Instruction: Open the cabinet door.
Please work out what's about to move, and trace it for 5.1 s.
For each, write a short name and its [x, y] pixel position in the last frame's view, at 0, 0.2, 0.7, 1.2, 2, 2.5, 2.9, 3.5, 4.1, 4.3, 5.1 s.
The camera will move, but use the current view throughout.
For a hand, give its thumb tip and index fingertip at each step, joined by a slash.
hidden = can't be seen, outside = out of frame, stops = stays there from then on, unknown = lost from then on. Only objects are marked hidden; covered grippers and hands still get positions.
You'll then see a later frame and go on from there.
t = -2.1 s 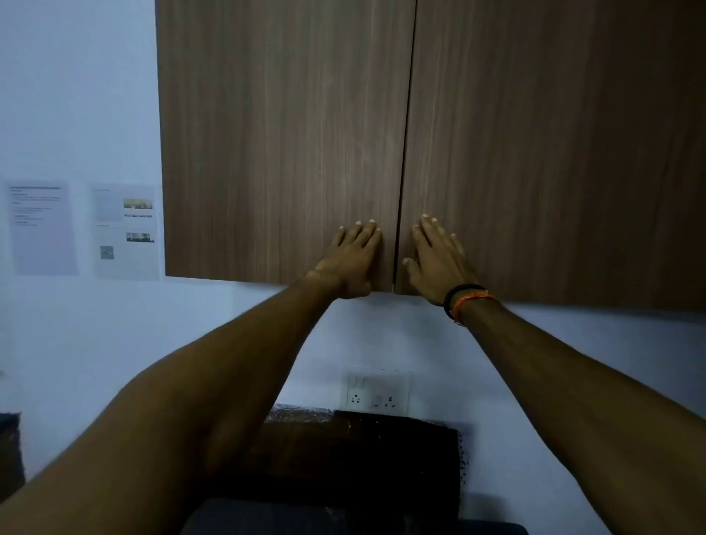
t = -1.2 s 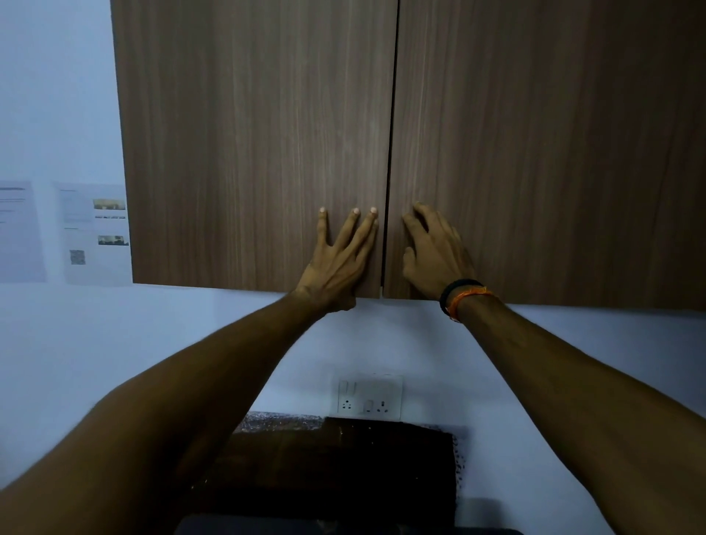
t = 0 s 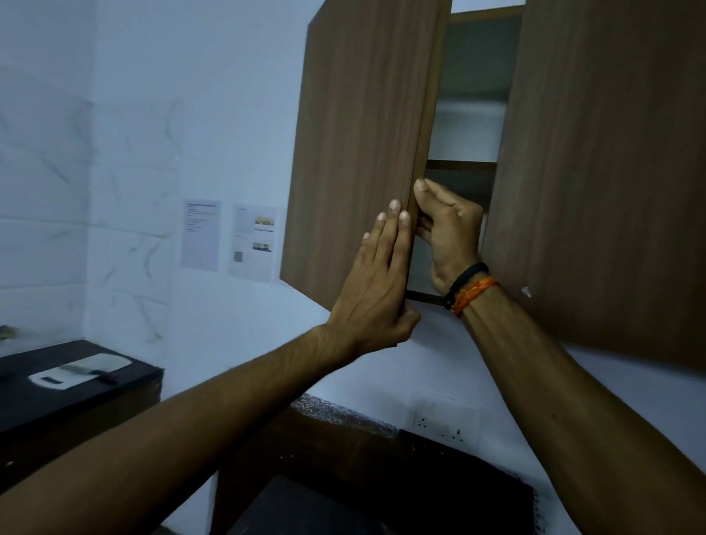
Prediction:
wood-grain cabinet door with white inside: [364, 149] [344, 139] [274, 122] [210, 99] [166, 110] [161, 118] [306, 208] stops
wood-grain cabinet door with white inside: [607, 176] [607, 176] [607, 176] [607, 176] [607, 176] [607, 176] [607, 176] [607, 176] [607, 176] [607, 176] [615, 196]
left hand: [410, 297]/[398, 219] [380, 295]/[367, 213] [273, 279]/[255, 185] [148, 247]/[124, 154] [73, 243]/[86, 167] [87, 243]/[94, 169] [163, 264]/[166, 196] [355, 293]/[362, 249] [470, 314]/[480, 265] [487, 305]/[492, 256] [499, 264]/[490, 246]
right hand: [417, 188]/[414, 184] [386, 180]/[388, 176] [274, 153]/[288, 135] [168, 160]/[180, 114] [121, 213]/[114, 154] [148, 238]/[137, 178] [243, 245]/[231, 202] [410, 254]/[404, 222] [528, 269]/[528, 222] [535, 275]/[540, 223] [531, 258]/[546, 219]

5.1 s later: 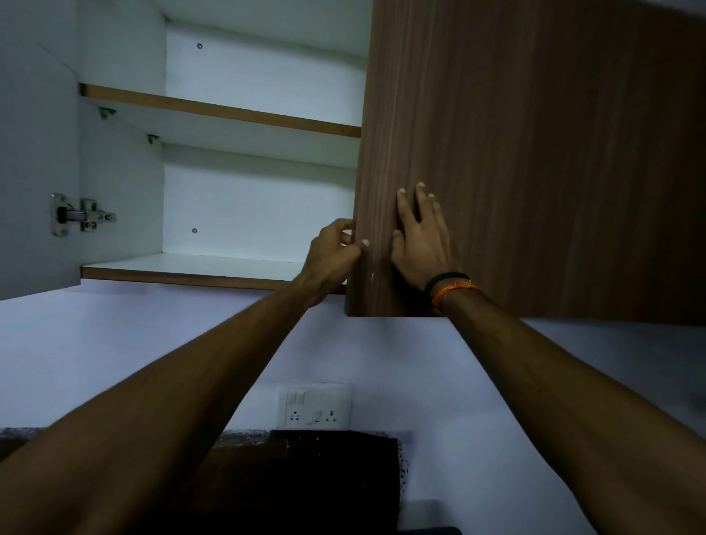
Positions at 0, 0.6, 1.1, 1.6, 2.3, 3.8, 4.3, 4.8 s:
wood-grain cabinet door with white inside: [485, 160] [569, 121] hidden outside outside outside stops
left hand: [365, 240]/[354, 220] [419, 250]/[440, 242] [580, 273]/[603, 263] outside outside outside [532, 376]/[544, 304] [379, 404]/[380, 338]
right hand: [395, 231]/[406, 188] [414, 179]/[469, 120] [564, 173]/[649, 81] outside outside outside [622, 327]/[615, 277] [454, 370]/[446, 330]

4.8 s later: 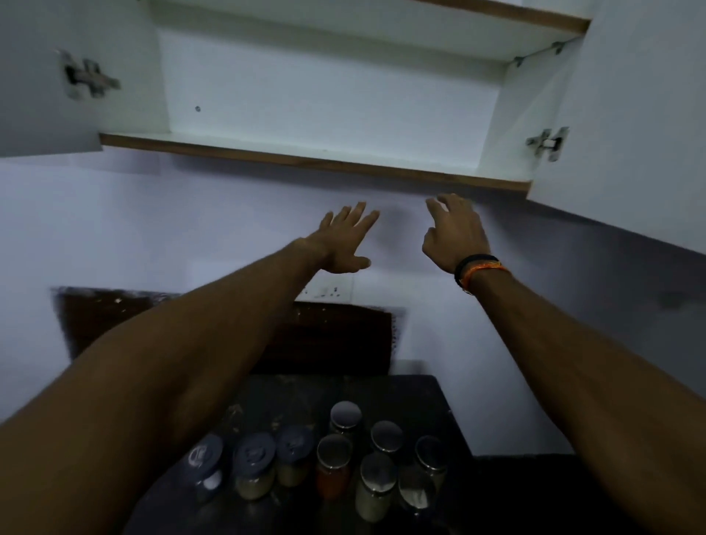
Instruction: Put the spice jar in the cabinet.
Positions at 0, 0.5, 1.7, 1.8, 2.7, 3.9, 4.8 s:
grey-lidded jar of black pepper: [203, 467] [203, 467] [203, 467] [203, 467] [210, 453] [248, 323] [268, 254]
left hand: [369, 261]/[374, 208] [290, 320]/[290, 267] [199, 475]/[194, 416] [198, 475]/[197, 418] [208, 475]/[209, 427] [244, 285]/[245, 305] [246, 233]/[256, 247]
right hand: [435, 235]/[433, 202] [346, 291]/[341, 261] [238, 434]/[238, 411] [235, 438]/[236, 416] [240, 430]/[238, 418] [236, 328]/[262, 290] [285, 240]/[277, 230]

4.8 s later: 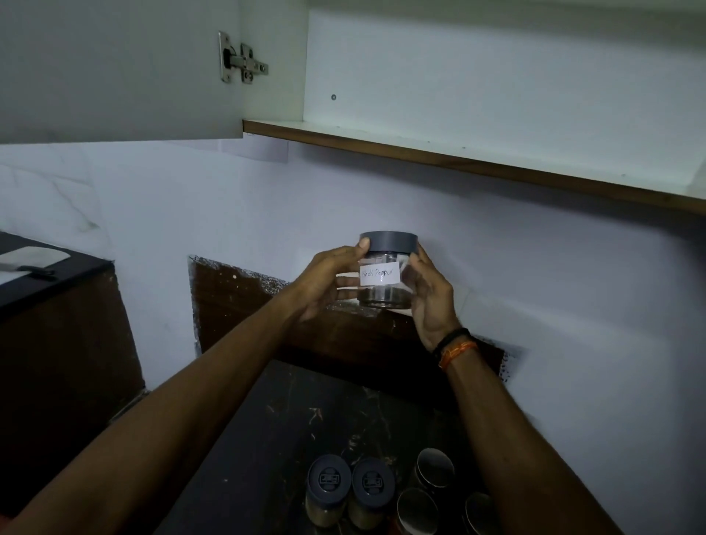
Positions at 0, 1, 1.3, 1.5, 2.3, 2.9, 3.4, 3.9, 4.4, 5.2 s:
grey-lidded jar of black pepper: [387, 270] [405, 147] [395, 89] [385, 72] [342, 88] [340, 99] stops
left hand: [368, 244]/[373, 258] [401, 116]/[402, 138] [397, 52]/[398, 81] [392, 32]/[393, 57] [349, 64]/[346, 65] [344, 82]/[346, 79] [342, 85]/[346, 80] [338, 86]/[342, 79] [336, 80]/[323, 60] [350, 145]/[350, 118]
right hand: [411, 257]/[400, 242] [427, 111]/[411, 117] [419, 50]/[407, 57] [407, 33]/[396, 40] [374, 115]/[384, 131] [377, 118]/[385, 136] [375, 121]/[382, 137] [376, 122]/[384, 138] [378, 122]/[387, 138] [384, 190]/[390, 146]

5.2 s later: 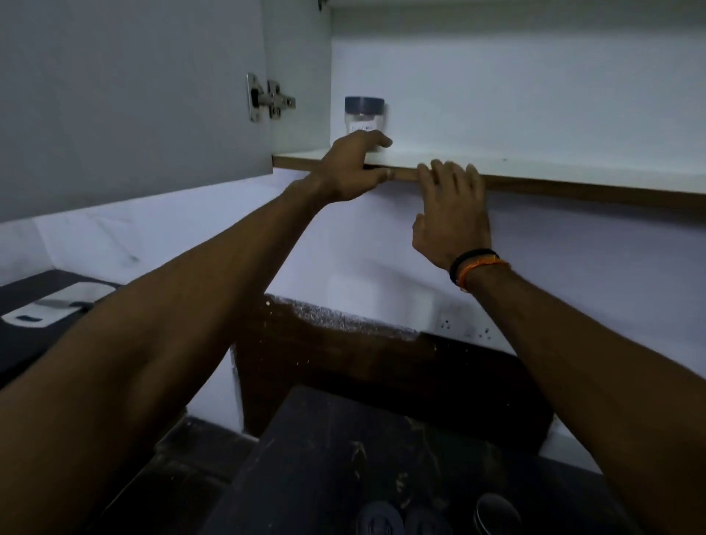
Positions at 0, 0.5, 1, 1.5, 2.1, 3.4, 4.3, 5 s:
grey-lidded jar of garam masala: [379, 522] [379, 522] [379, 522] [379, 522] outside [433, 340] [471, 191] [479, 129]
left hand: [386, 174]/[383, 145] [384, 306]/[383, 278] [367, 447]/[366, 418] [352, 521]/[359, 492] [343, 512]/[348, 497] [408, 348]/[413, 338] [454, 231]/[430, 169] [488, 87]/[468, 105]
right hand: [424, 219]/[429, 171] [418, 334]/[415, 303] [402, 450]/[400, 425] outside/[379, 502] outside/[371, 505] [439, 314]/[444, 289] [479, 143]/[466, 147] [500, 68]/[460, 91]

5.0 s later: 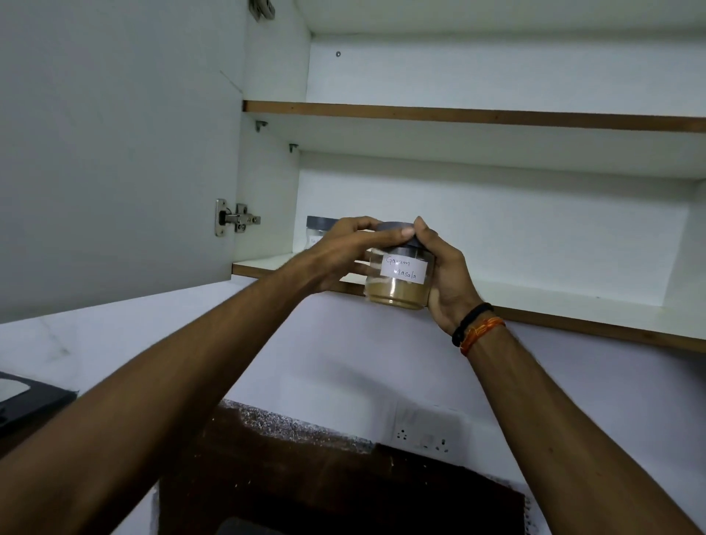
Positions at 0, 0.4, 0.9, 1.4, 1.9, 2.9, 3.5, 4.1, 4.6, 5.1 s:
grey-lidded jar of garam masala: [400, 266] [399, 248] [376, 248] [368, 247] [364, 245] [364, 244] [364, 244] [364, 244] hidden hidden
left hand: [408, 233]/[398, 241] [403, 224]/[399, 223] [383, 230]/[377, 224] [372, 232]/[375, 228] [366, 232]/[366, 231] [373, 234]/[368, 207] [412, 299]/[406, 270] [403, 477]/[406, 427] outside outside
right hand: [417, 220]/[391, 230] [441, 224]/[419, 236] [432, 272]/[445, 300] [437, 272]/[446, 298] [436, 273]/[444, 296] [440, 275]/[447, 296] [437, 297]/[442, 304] [428, 477]/[427, 443] outside outside

